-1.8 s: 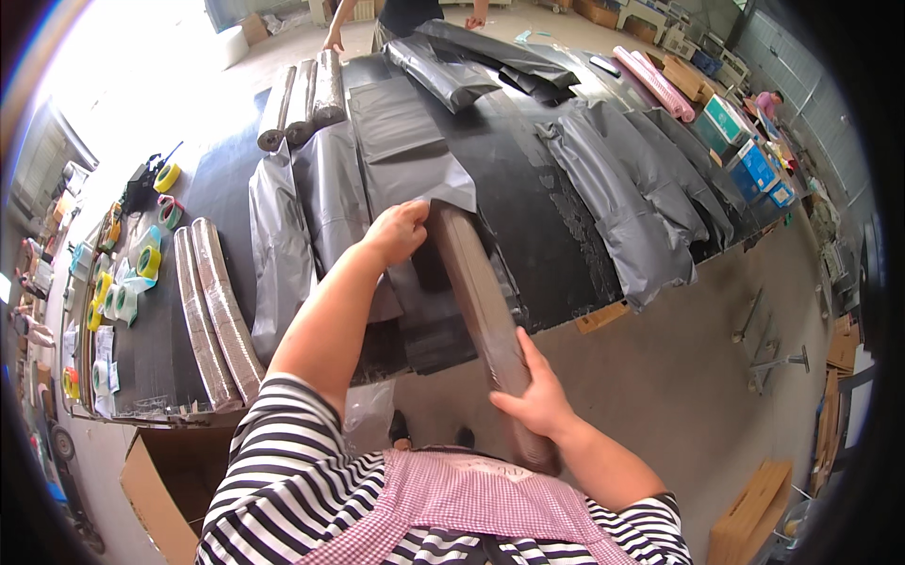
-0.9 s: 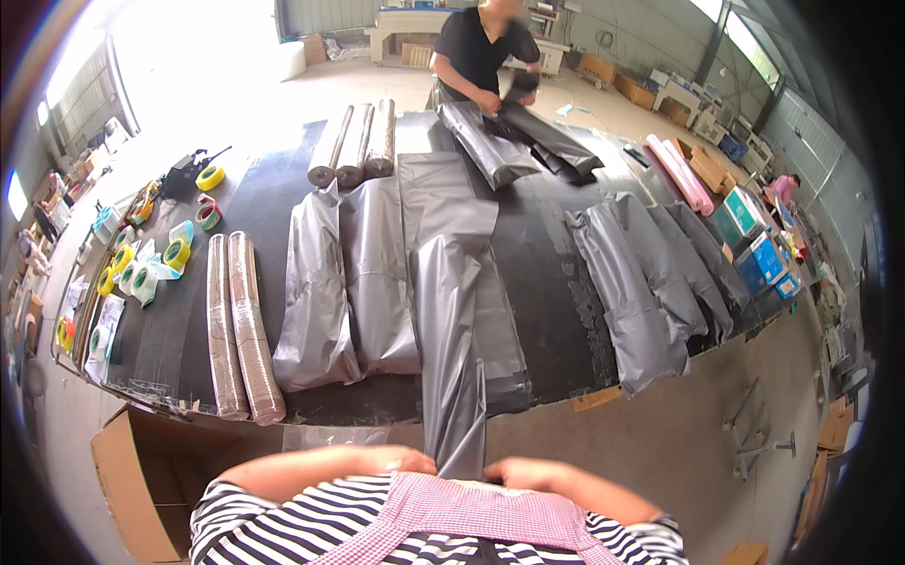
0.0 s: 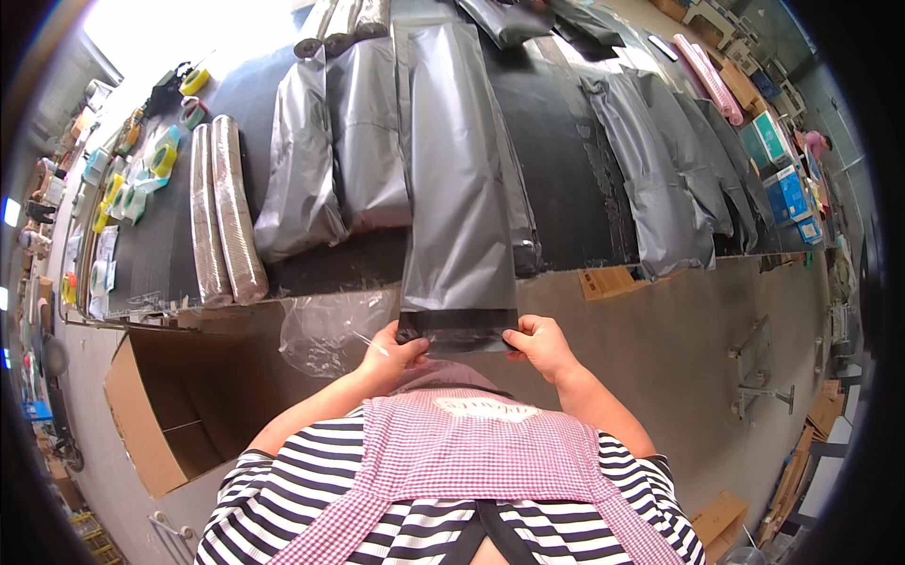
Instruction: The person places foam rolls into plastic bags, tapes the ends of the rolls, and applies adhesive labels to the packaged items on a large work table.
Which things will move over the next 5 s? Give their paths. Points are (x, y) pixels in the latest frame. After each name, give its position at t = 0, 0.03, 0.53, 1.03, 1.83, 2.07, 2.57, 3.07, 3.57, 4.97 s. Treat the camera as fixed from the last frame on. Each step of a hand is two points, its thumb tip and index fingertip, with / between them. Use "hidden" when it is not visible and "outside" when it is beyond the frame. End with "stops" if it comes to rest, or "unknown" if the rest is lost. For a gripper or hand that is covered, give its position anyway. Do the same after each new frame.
gray plastic mailer bag: (455, 184) (454, 188) (456, 180) (456, 178) (456, 180) (459, 180) (457, 178) (461, 161) (464, 176) (260, 155)
left hand: (426, 339)/(420, 332) (424, 343)/(417, 336) (493, 336)/(501, 326) (492, 338)/(494, 328) (406, 249)/(414, 237) (415, 238)/(425, 227) (391, 249)/(402, 235) (431, 242)/(440, 244) (431, 203)/(435, 208) (239, 223)/(208, 205)
right hand: (504, 334)/(505, 337) (506, 339)/(506, 341) (518, 338)/(514, 336) (509, 339)/(505, 335) (515, 248)/(516, 230) (514, 226)/(511, 222) (520, 239)/(518, 237) (498, 231)/(488, 226) (523, 192)/(517, 201) (257, 149)/(281, 111)

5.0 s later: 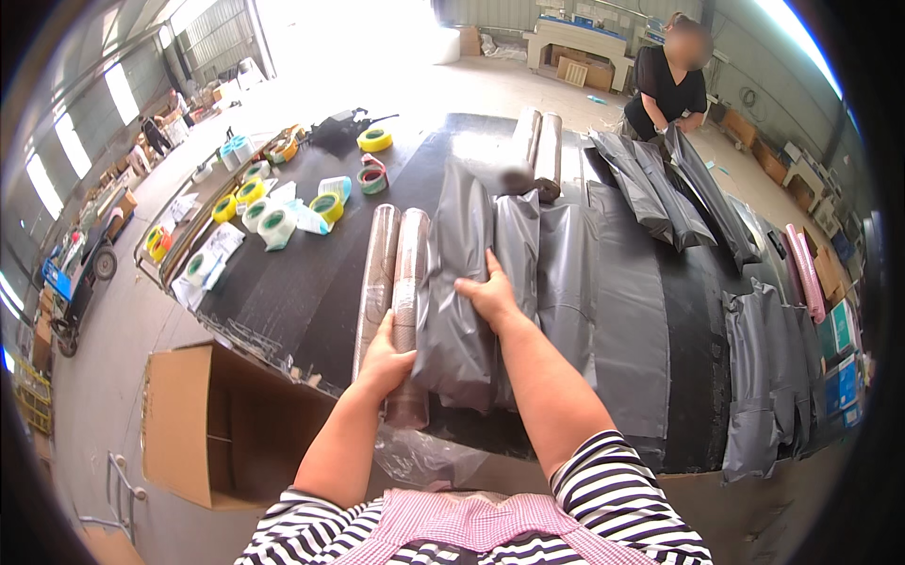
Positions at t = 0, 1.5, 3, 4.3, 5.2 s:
brown roll in clear wrap: (409, 304) (663, 453) (624, 339) (609, 353) (609, 353)
red tape dispenser: (372, 175) (372, 175) (372, 175) (533, 381) (556, 510)
left hand: (419, 349)/(384, 308) (651, 393)/(636, 372) (467, 374)/(476, 351) (479, 386)/(494, 380) (557, 469)/(558, 472)
right hand: (459, 282)/(487, 251) (669, 505)/(633, 483) (604, 408)/(623, 368) (514, 397)/(585, 379) (536, 535)/(555, 509)

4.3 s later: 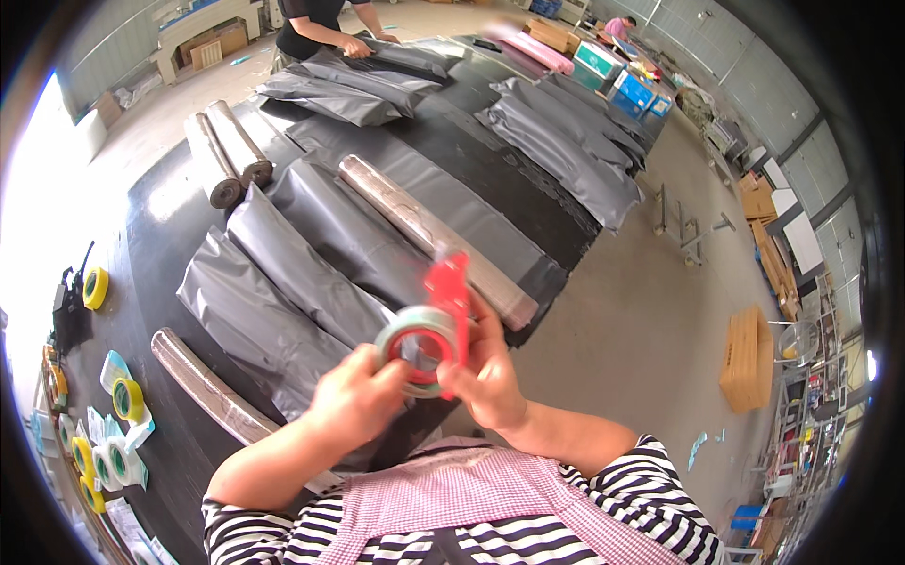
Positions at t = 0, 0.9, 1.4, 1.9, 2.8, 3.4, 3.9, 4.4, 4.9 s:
brown roll in clear wrap: (438, 240) (438, 240) (438, 240) (447, 231) (456, 230) (436, 223) (392, 219) (403, 234) (403, 234)
red tape dispenser: (428, 336) (568, 381) (567, 365) (581, 342) (603, 302) (639, 367) (622, 365) (219, 423) (144, 320)
left hand: (398, 389)/(401, 372) (512, 359)/(514, 359) (466, 282)/(463, 274) (490, 261)/(485, 254) (541, 299)/(531, 281) (533, 304)/(522, 276) (506, 277)/(494, 264) (238, 441)/(234, 400) (143, 320)/(149, 320)
right hand: (443, 369)/(466, 290) (559, 404)/(551, 381) (564, 397)/(557, 361) (576, 380)/(574, 340) (573, 311)/(573, 311) (651, 357)/(609, 353) (636, 322)/(597, 320) (245, 380)/(238, 357) (293, 411)/(287, 371)

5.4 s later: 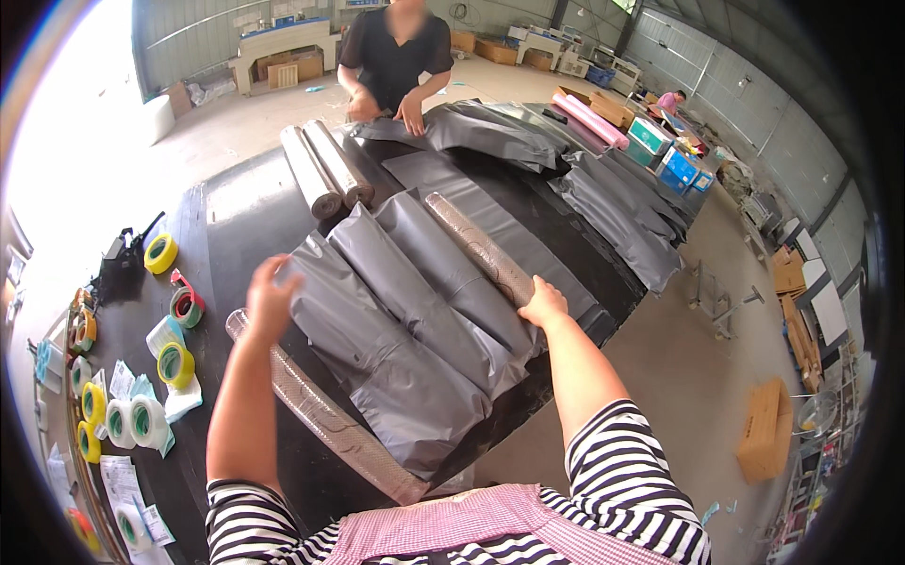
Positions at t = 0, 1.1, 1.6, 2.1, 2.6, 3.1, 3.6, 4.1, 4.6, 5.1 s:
brown roll in clear wrap: (488, 257) (684, 360) (627, 343) (553, 345) (553, 345) hidden hidden hidden hidden hidden
gray plastic mailer bag: (509, 233) (506, 252) (498, 216) (476, 219) (508, 256) (547, 258) (548, 299) (571, 295) (561, 304) (556, 297)
left hand: (299, 278)/(286, 257) (533, 320)/(529, 317) (508, 263)/(508, 264) (496, 275)/(492, 272) (531, 349)/(531, 342) (604, 348)/(601, 345) (583, 411)/(568, 405) (640, 374)/(638, 363) (545, 446)/(545, 450) (545, 380)/(552, 365)
right hand: (520, 314)/(540, 275) (652, 375)/(663, 333) (593, 319)/(593, 298) (566, 302)/(568, 275) (561, 349)/(554, 347) (595, 364)/(587, 363) (617, 374)/(615, 377) (637, 372)/(632, 379) (639, 368)/(629, 376) (596, 309)/(596, 304)

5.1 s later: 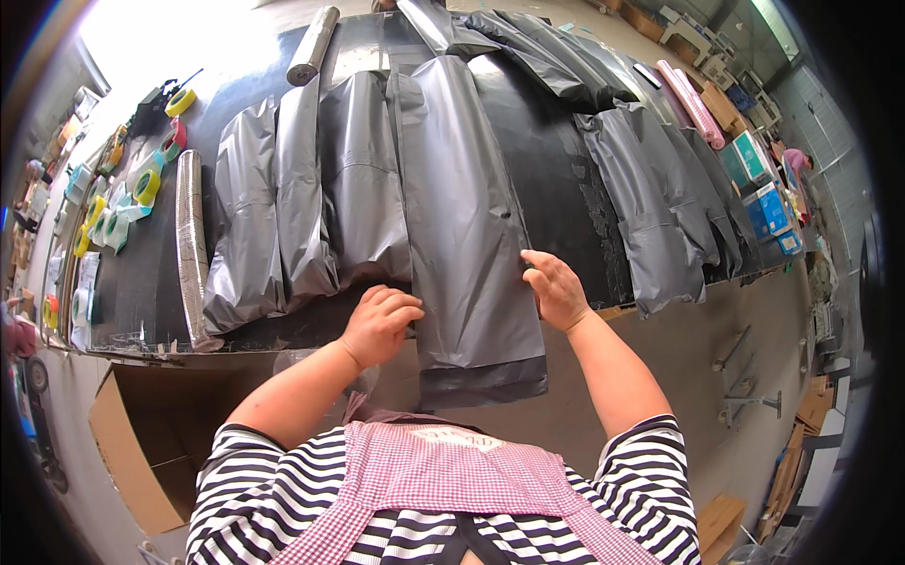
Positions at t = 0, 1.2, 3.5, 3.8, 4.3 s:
brown roll in clear wrap: (191, 251) (191, 251) (142, 237) (252, 183) (551, 348)
gray plastic mailer bag: (464, 233) (465, 183) (207, 240) stops
gray plastic mailer bag: hidden hidden (419, 158) (419, 158) (445, 171)
left hand: (406, 326)/(419, 312) (421, 291)/(429, 275) (159, 280)/(127, 236) (260, 257)/(225, 187) (446, 285)/(446, 277)
right hand: (532, 283)/(528, 274) (529, 256)/(531, 271) (209, 261)/(220, 212) (236, 205)/(282, 157) (541, 430)/(567, 353)

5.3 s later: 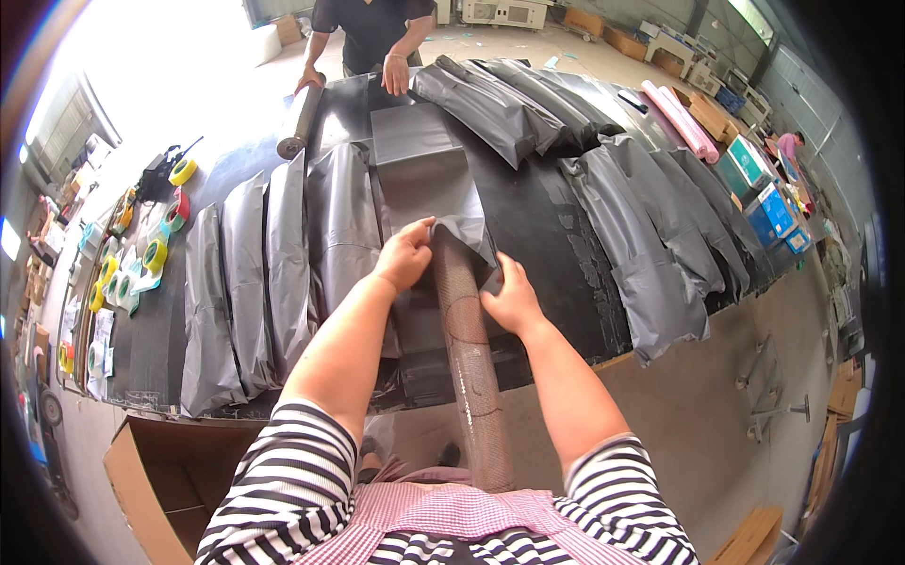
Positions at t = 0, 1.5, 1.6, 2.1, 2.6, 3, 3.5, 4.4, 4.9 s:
gray plastic mailer bag: (428, 191) (464, 316) (463, 314) (454, 317) (450, 312) (447, 311) (457, 296) (453, 288) (408, 242)
left hand: (421, 250)/(426, 245) (515, 466)/(518, 453) (510, 463)/(513, 451) (302, 454)/(310, 439) (400, 428)/(406, 417) (404, 391)/(408, 386) (430, 377)/(439, 373) (456, 333)/(443, 293) (237, 321)/(213, 290)
right hand: (486, 293)/(499, 264) (526, 461)/(523, 463) (527, 459)/(524, 461) (538, 461)/(525, 456) (517, 404)/(518, 403) (508, 359)/(498, 357) (517, 373)/(510, 383) (456, 315)/(489, 277) (410, 253)/(433, 200)

